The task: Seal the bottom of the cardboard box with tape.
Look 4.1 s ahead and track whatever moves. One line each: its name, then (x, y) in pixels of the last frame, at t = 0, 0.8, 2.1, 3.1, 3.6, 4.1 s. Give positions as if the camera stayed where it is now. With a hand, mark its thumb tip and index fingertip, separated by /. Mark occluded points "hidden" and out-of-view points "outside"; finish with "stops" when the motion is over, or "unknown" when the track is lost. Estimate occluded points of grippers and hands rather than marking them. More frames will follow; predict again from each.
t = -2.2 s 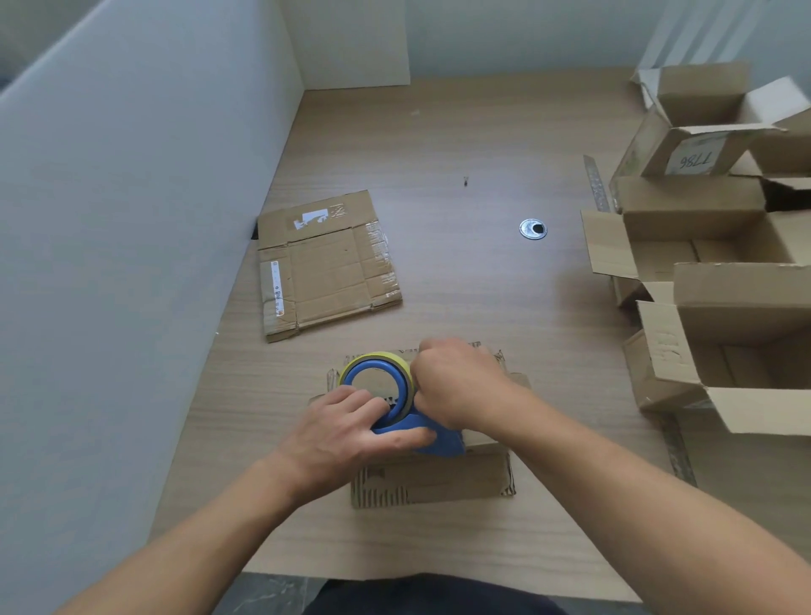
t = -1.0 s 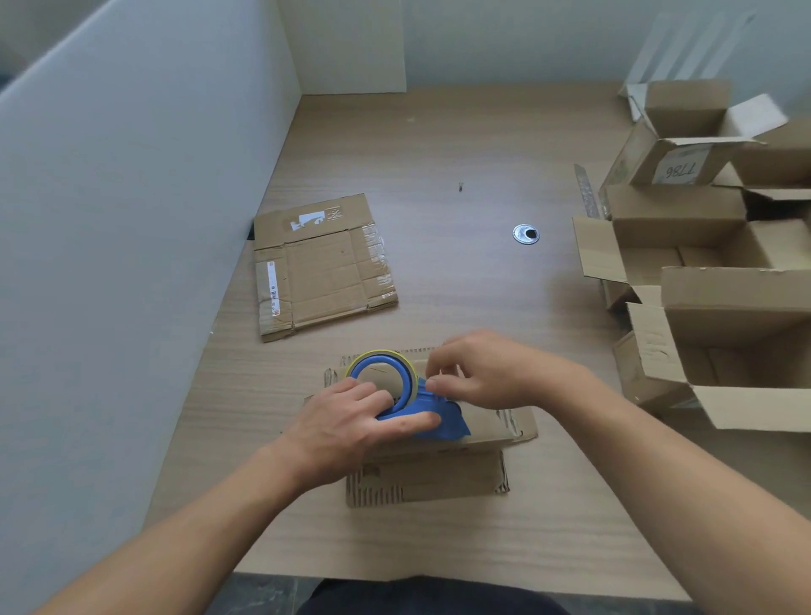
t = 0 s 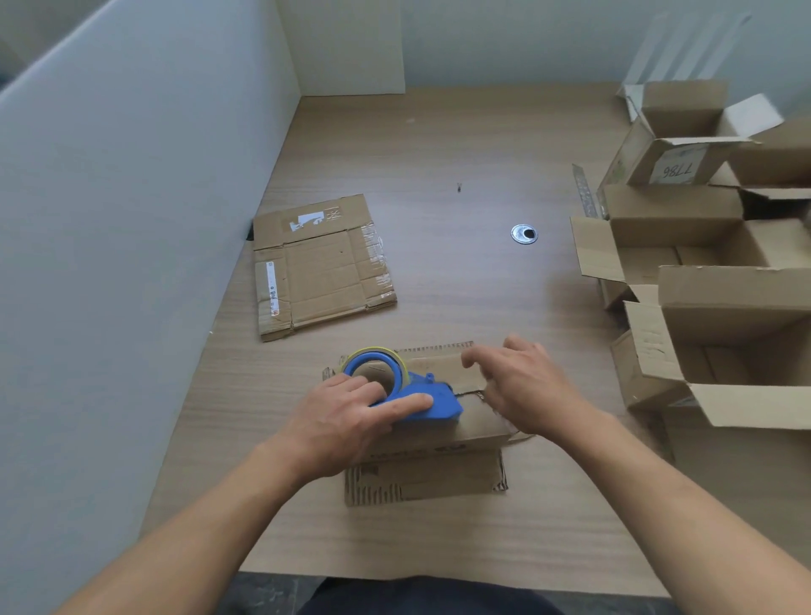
blue tape dispenser with tape roll: (403, 391) (392, 394) (410, 403) (406, 415) stops
small brown cardboard box with striped edges: (424, 431) (422, 429) (429, 448) (429, 448) (429, 448) (419, 453)
left hand: (382, 415)/(422, 393) (371, 422)/(410, 399) (398, 398)/(436, 351) (415, 405)/(435, 385) (414, 401)/(436, 382) (406, 403)/(430, 381)
right hand: (488, 376)/(460, 359) (442, 381)/(441, 387) (514, 378)/(530, 389) (512, 402)/(525, 410) (512, 411)/(525, 421) (481, 401)/(485, 425)

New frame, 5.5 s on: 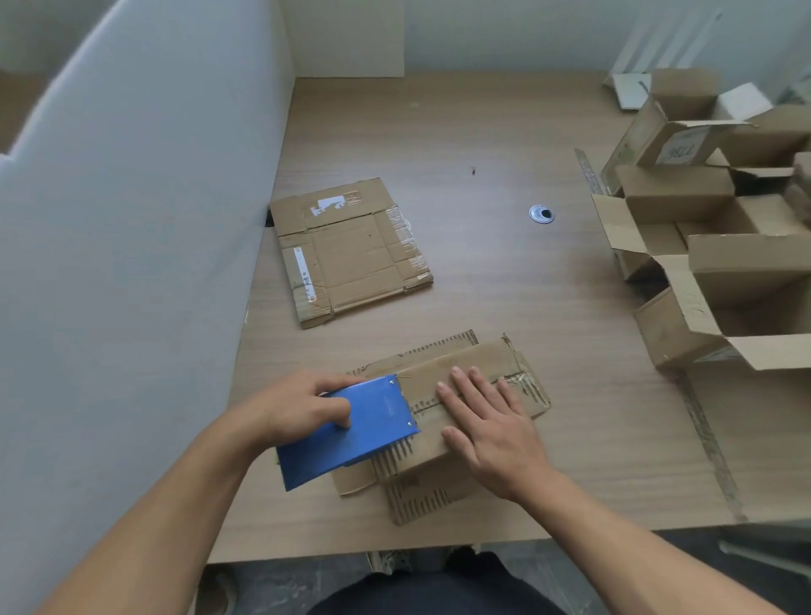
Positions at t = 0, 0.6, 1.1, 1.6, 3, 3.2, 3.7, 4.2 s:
blue tape dispenser with tape roll: (348, 430) (285, 460) (320, 451) (340, 462) (339, 438) (334, 402) (351, 398) (380, 405)
small brown cardboard box with striped edges: (444, 421) (434, 419) (440, 403) (455, 383) (478, 366) (479, 357) (460, 363) (464, 360)
left hand: (345, 419)/(384, 393) (281, 449)/(323, 423) (319, 438)/(352, 411) (334, 453)/(366, 418) (331, 432)/(334, 379) (335, 417)/(321, 360) (347, 436)/(358, 388) (380, 442)/(405, 404)
right hand: (447, 420)/(445, 385) (447, 423)/(446, 386) (456, 403)/(449, 363) (417, 413)/(403, 379) (441, 430)/(416, 386) (434, 410)/(426, 359) (469, 429)/(431, 396) (435, 388)/(427, 384)

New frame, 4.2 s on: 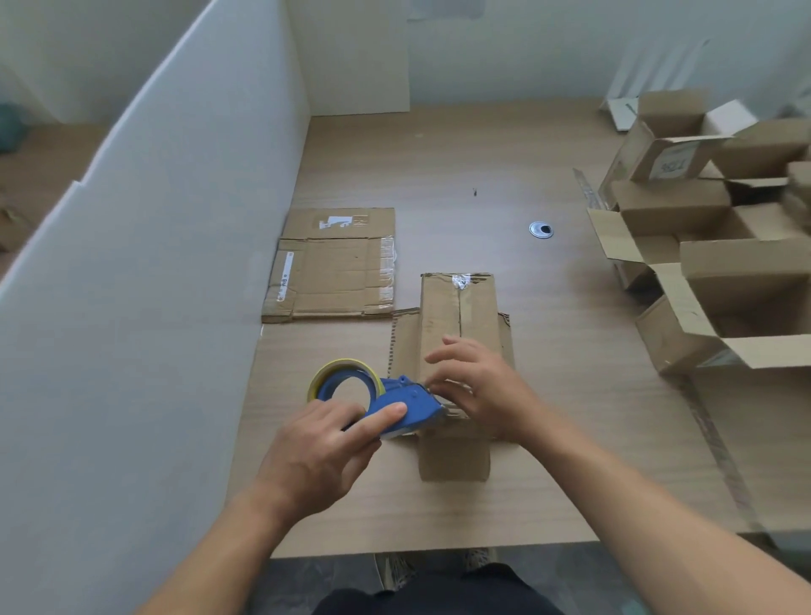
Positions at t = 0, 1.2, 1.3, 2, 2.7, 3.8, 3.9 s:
blue tape dispenser with tape roll: (378, 399) (377, 432) (377, 431) (379, 417) stops
left hand: (378, 435)/(400, 398) (367, 426)/(407, 397) (370, 422)/(406, 397) (383, 398)/(412, 393) (381, 399)/(412, 391) stops
right hand: (430, 385)/(424, 384) (532, 422)/(523, 433) (528, 423)/(519, 433) (505, 421)/(507, 445) (494, 426)/(500, 453) (508, 419)/(469, 385) (500, 422)/(467, 386)

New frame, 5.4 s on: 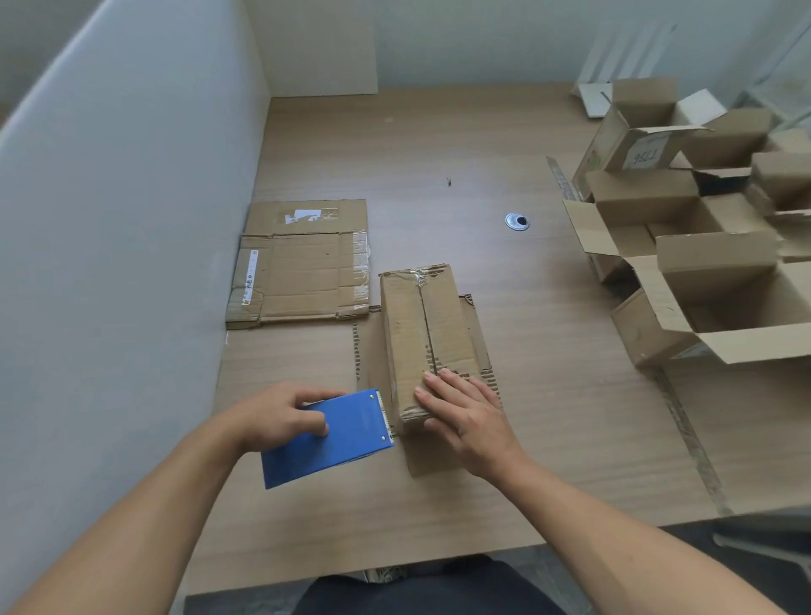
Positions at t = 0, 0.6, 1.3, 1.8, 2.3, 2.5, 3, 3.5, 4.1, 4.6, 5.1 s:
blue tape dispenser with tape roll: (328, 439) (346, 434) (312, 459) (346, 432) (346, 436) (353, 435) (343, 420) (346, 411) (335, 398) (341, 392) (344, 381)
small brown cardboard box with striped edges: (428, 355) (428, 359) (426, 364) (426, 363) (428, 366) (429, 363) (431, 358) (428, 344) (428, 337) (440, 340) (460, 348)
left hand: (320, 429)/(356, 402) (343, 427)/(366, 386) (303, 452)/(342, 412) (352, 420)/(369, 384) (346, 424)/(353, 406) (355, 421)/(362, 384) (339, 410)/(337, 366) (339, 399)/(324, 359) (328, 396)/(304, 355) (332, 390)/(308, 350) (334, 376)/(308, 339)
right hand: (429, 415)/(418, 389) (414, 424)/(416, 395) (406, 418)/(415, 402) (414, 435)/(417, 405) (404, 432)/(423, 410) (408, 434)/(399, 391) (416, 431)/(401, 414) (413, 424)/(406, 409) (415, 423)/(398, 399) (411, 401)/(387, 354) (438, 367)/(439, 308)

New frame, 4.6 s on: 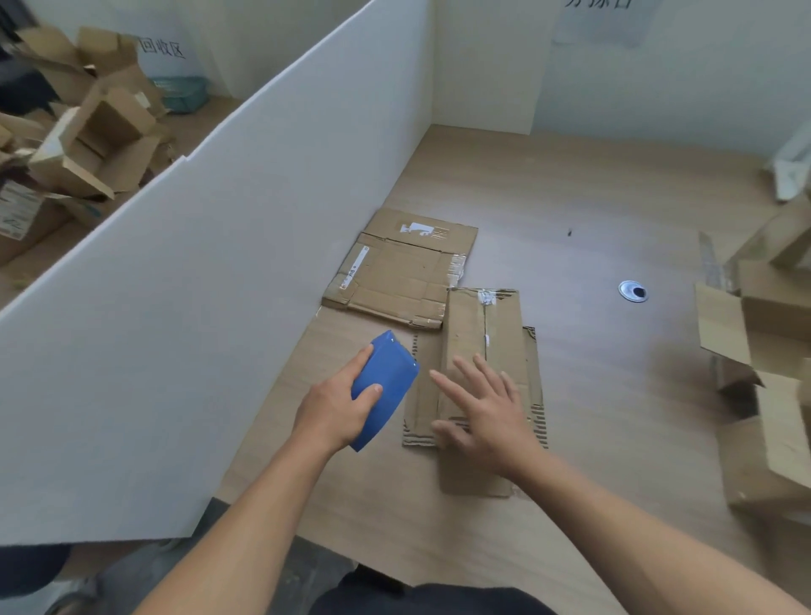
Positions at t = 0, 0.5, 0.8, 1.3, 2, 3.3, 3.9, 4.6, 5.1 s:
blue tape dispenser with tape roll: (380, 387) (386, 378) (391, 370) (370, 368) (375, 385) (441, 375) (447, 392) (422, 391) (438, 372)
small brown cardboard box with striped edges: (482, 374) (502, 392) (511, 393) (532, 392) (505, 358) (534, 353) stops
left hand: (373, 381)/(367, 340) (379, 370)/(371, 331) (383, 364)/(377, 324) (364, 362)/(356, 322) (369, 391)/(367, 348) (427, 407)/(447, 374) (425, 411)/(446, 368) (397, 397)/(425, 354) (437, 356)/(465, 341)
right hand: (436, 420)/(433, 370) (476, 402)/(499, 347) (491, 404)/(507, 342) (465, 390)/(472, 338) (476, 424)/(467, 388) (497, 372)/(491, 365) (501, 375)/(503, 382) (570, 400)/(574, 415) (581, 404)/(591, 432)

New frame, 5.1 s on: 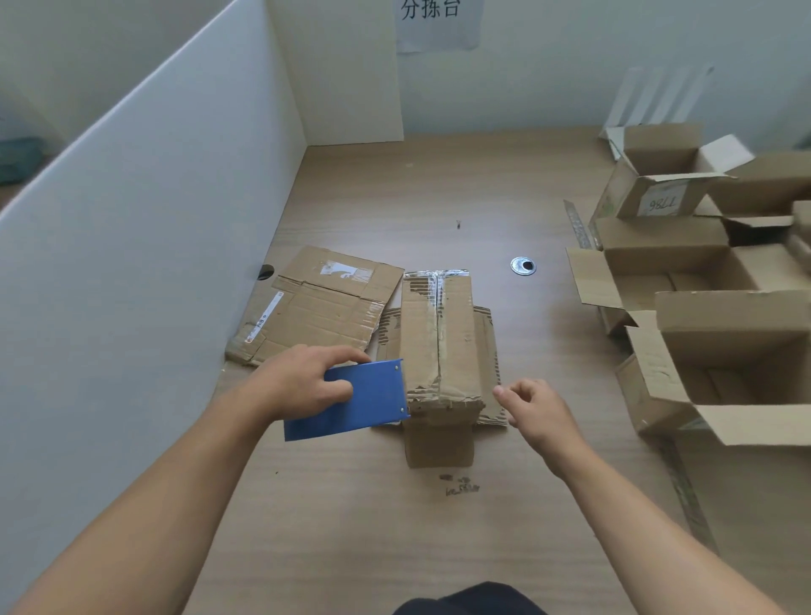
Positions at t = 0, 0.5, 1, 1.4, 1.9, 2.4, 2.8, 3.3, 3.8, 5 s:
blue tape dispenser with tape roll: (348, 399) (357, 405) (359, 406) (361, 406) (365, 403) (363, 402) (368, 404) (361, 395) (330, 398) (381, 404)
left hand: (341, 385)/(370, 360) (360, 386)/(379, 366) (365, 383)/(379, 362) (365, 383)/(378, 363) (369, 382)/(382, 363) (364, 379)/(377, 361) (372, 385)/(386, 368) (357, 383)/(379, 365) (325, 388)/(348, 374) (376, 398)/(378, 380)
right hand: (494, 386)/(507, 411) (480, 400)/(479, 420) (467, 404)/(466, 423) (466, 407)/(477, 430) (472, 404)/(479, 395) (471, 397)/(472, 391) (450, 391)/(447, 361) (436, 394)/(424, 375) (436, 392)/(422, 375) (423, 407)/(411, 388)

